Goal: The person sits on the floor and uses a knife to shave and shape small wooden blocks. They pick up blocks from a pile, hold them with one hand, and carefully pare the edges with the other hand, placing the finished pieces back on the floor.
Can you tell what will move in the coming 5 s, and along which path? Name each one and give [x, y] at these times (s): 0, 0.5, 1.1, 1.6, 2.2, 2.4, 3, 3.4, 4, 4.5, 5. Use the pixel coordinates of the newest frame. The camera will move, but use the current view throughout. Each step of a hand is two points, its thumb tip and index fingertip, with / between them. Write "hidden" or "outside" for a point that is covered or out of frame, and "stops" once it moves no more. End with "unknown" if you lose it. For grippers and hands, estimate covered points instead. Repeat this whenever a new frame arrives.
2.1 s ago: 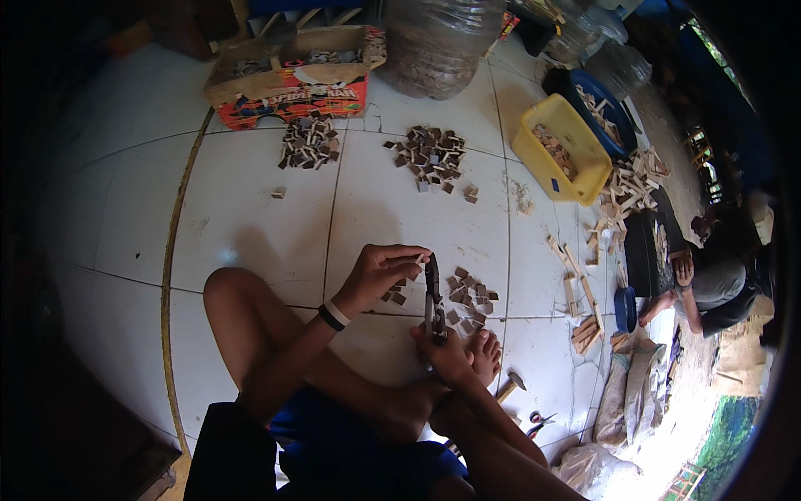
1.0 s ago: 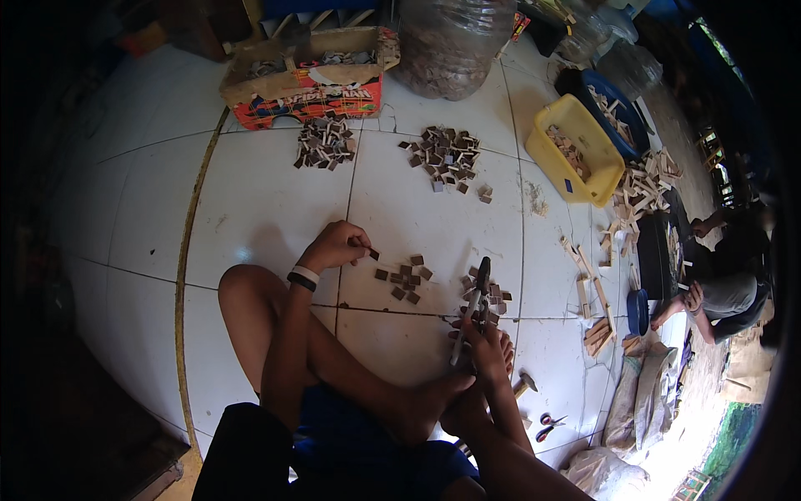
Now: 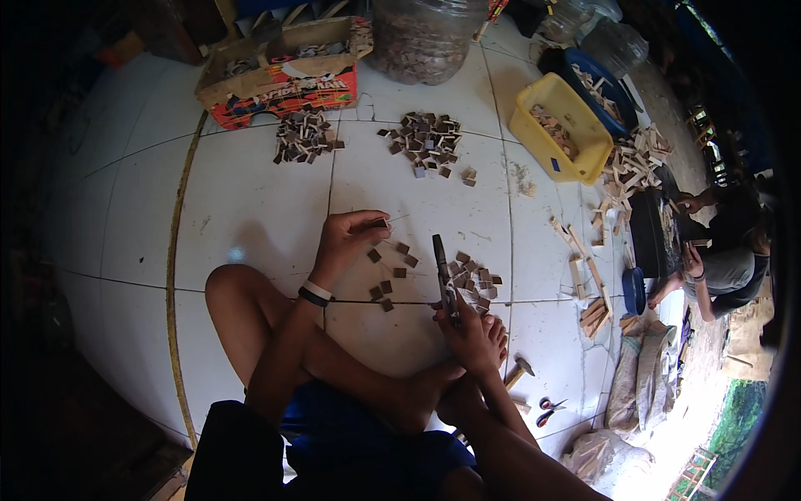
small square wooden block: [380, 224] [410, 245] [411, 241] [412, 240] [405, 233] [402, 237] [401, 237] [400, 236] [403, 240] [396, 240] [392, 242]
left hand: [384, 232]/[386, 219] [409, 244]/[414, 238] [411, 247]/[417, 233] [411, 248]/[415, 232] [400, 234]/[406, 229] [403, 241]/[409, 235] [403, 243]/[410, 237] [404, 242]/[411, 238] [417, 249]/[419, 233] [411, 245]/[410, 230] [403, 246]/[400, 237]
right hand: [438, 315]/[445, 292] [438, 314]/[447, 272] [434, 317]/[440, 293] [451, 313]/[451, 269] [462, 310]/[468, 270] [452, 313]/[455, 271] [450, 317]/[452, 277] [452, 317]/[451, 276] [447, 317]/[450, 280] stops

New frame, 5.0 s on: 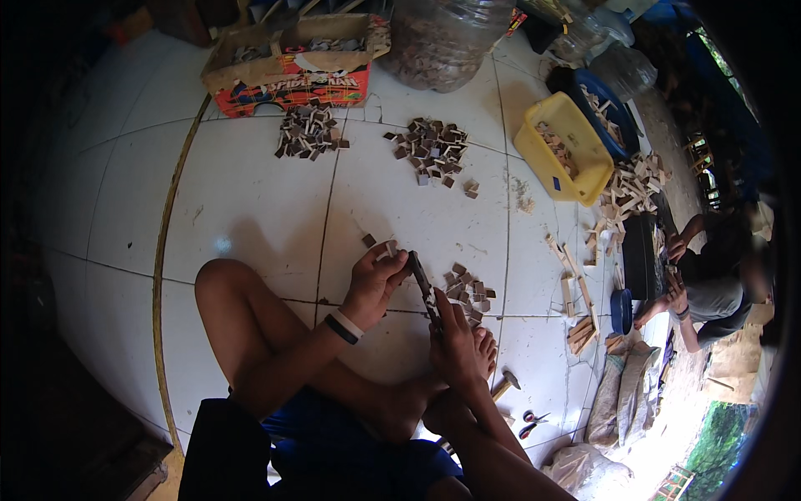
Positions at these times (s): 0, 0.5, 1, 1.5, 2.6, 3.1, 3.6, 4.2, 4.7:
metal cutting pliers: [427, 293] [424, 291] [426, 292] [423, 296] [436, 293] [432, 293] [430, 293] [439, 293] [443, 282]
small square wooden block: [390, 248] [386, 245] [388, 244] [397, 242] [418, 250] [421, 255] [418, 253] [424, 260] [423, 267]
left hand: [401, 253]/[399, 244] [399, 252]/[395, 237] [400, 250]/[398, 234] [403, 251]/[417, 236] [413, 259]/[422, 239] [415, 263]/[424, 245] [412, 265]/[421, 246] [420, 270]/[431, 253] [418, 273]/[430, 256]
right hand: [437, 330]/[440, 289] [435, 328]/[437, 288] [436, 327]/[438, 288] [415, 339]/[414, 326] [430, 327]/[426, 308] [427, 331]/[423, 307] [423, 329]/[417, 316] [416, 316]/[416, 336] [430, 304]/[435, 308]

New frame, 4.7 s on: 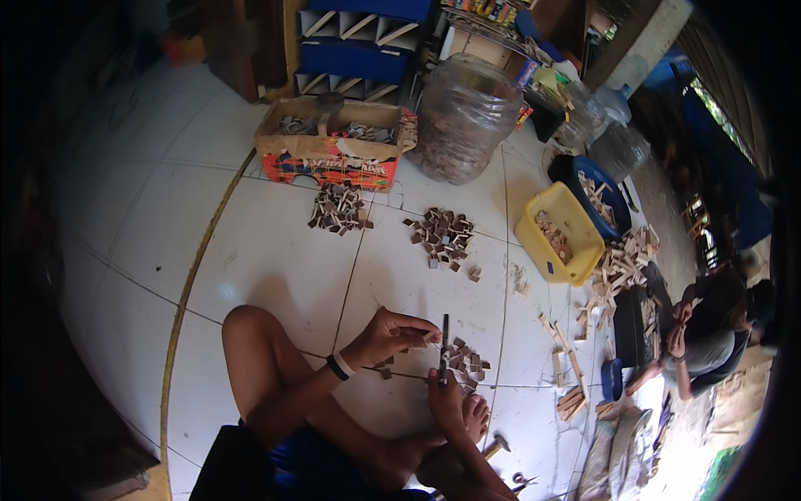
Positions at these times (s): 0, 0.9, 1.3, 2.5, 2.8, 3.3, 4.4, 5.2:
metal cutting pliers: [444, 353] [459, 360] [423, 365] [430, 364] [429, 364] [430, 361] [435, 359] [440, 357]
small square wooden block: [429, 336] [382, 207] stops
small square wooden block: hidden [386, 293] [413, 311] [421, 321] [420, 321] [420, 320] [421, 320] [408, 307]
left hand: [424, 342]/[435, 328] [385, 304]/[393, 291] [413, 320]/[413, 305] [419, 329]/[419, 316] [418, 328]/[418, 315] [418, 327]/[419, 312] [418, 325]/[424, 311] [410, 314]/[416, 305]
right hand: [431, 371]/[435, 376] [447, 378]/[438, 377] [413, 388]/[413, 382] [417, 386]/[415, 384] [416, 387]/[415, 384] [418, 383]/[416, 386] [438, 388]/[454, 355] [437, 383]/[449, 345]

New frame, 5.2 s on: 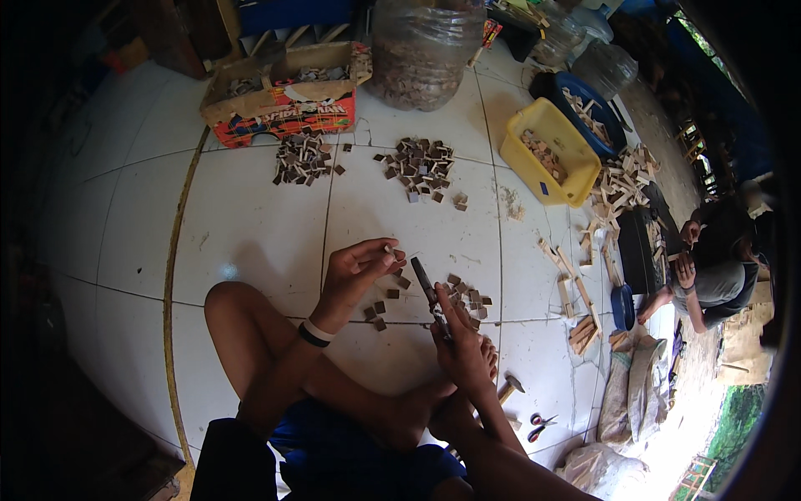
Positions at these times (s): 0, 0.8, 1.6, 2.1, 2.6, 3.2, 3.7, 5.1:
metal cutting pliers: [433, 299] [433, 298] [426, 306] [415, 316] [427, 308] [424, 308] [426, 304] [432, 304]
small square wooden block: [388, 249] [390, 253] [383, 262] [376, 267] [396, 258] [406, 269] [402, 270] hidden
left hand: [390, 257]/[397, 245] [392, 260]/[399, 249] [401, 267]/[408, 246] [393, 274]/[410, 253] [392, 269]/[398, 250] [402, 283]/[410, 264] [399, 281]/[406, 263] [386, 259]/[388, 253]
right hand: [434, 328]/[441, 285] [435, 331]/[441, 287] [433, 336]/[433, 295] [416, 354]/[417, 342] [424, 342]/[420, 318] [421, 341]/[418, 329] [417, 329]/[427, 333] [427, 330]/[433, 321]

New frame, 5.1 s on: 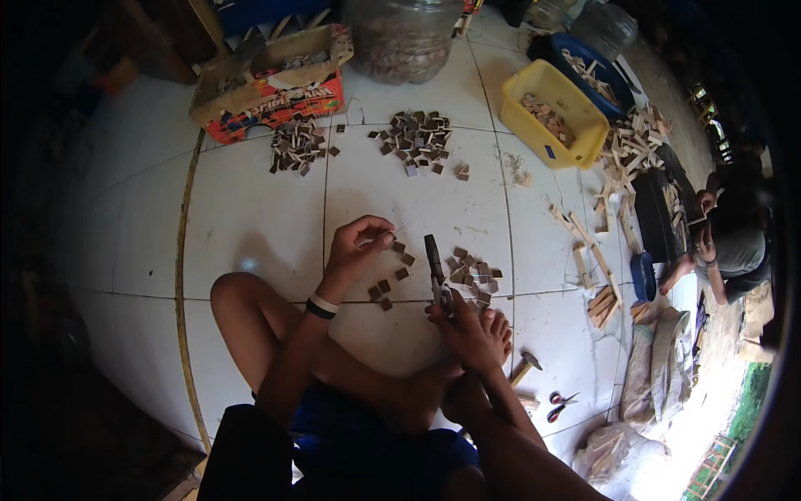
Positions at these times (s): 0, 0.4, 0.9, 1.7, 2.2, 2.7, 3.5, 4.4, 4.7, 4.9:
metal cutting pliers: [438, 279] [430, 280] [425, 278] [424, 279] [423, 276] [438, 262] [434, 273] stops
small square wooden block: [387, 237] [400, 247] [391, 243] [390, 243] [396, 234] [398, 222] [391, 232] stops
left hand: [386, 236]/[389, 230] [401, 245]/[406, 241] [392, 241]/[396, 236] [390, 240]/[394, 235] [400, 241]/[402, 222] [399, 232]/[398, 215] [391, 237]/[397, 226] [388, 235]/[394, 225] [389, 236]/[395, 226] [395, 236]/[395, 214]
right hand: [433, 307]/[441, 297] [425, 310]/[435, 287] [421, 307]/[431, 285] [420, 308]/[429, 290] [419, 311]/[419, 291] [438, 292]/[451, 261] [436, 305]/[441, 264] stops

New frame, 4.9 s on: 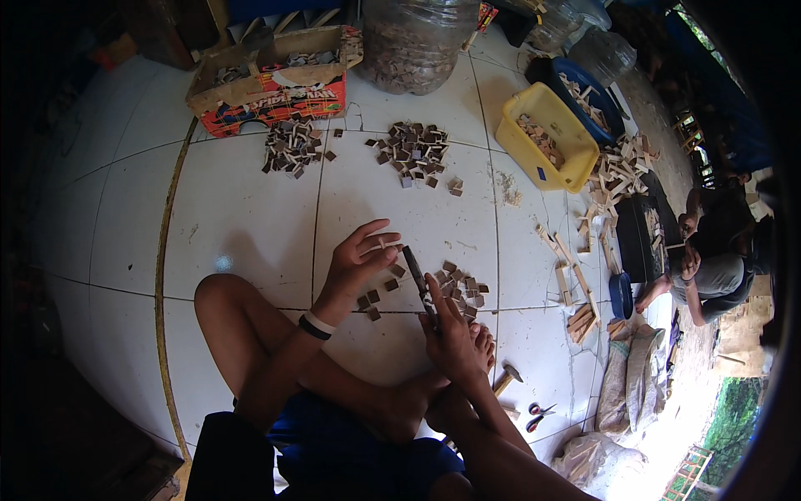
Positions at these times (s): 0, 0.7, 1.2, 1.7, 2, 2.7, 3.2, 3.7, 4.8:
metal cutting pliers: [422, 287] [411, 304] [414, 299] [415, 296] [417, 297] [416, 301] [431, 291] [442, 289] [421, 296]
small square wooden block: [380, 242] [377, 251] [388, 245] [400, 252] [403, 255] [403, 259] [398, 257] hidden hidden
left hand: [391, 248]/[390, 225] [390, 259]/[400, 251] [380, 245]/[391, 238] [398, 257]/[402, 248] [399, 259]/[404, 250] [399, 261]/[405, 255] [394, 263]/[400, 252] [369, 256]/[378, 233] [402, 262]/[403, 248]
right hand: [423, 319]/[430, 276] [411, 338]/[406, 336] [414, 333]/[406, 326] [414, 326]/[407, 316] [414, 326]/[407, 320] [403, 327]/[399, 332] [422, 319]/[432, 311] [429, 314]/[433, 312] [414, 327]/[414, 313]

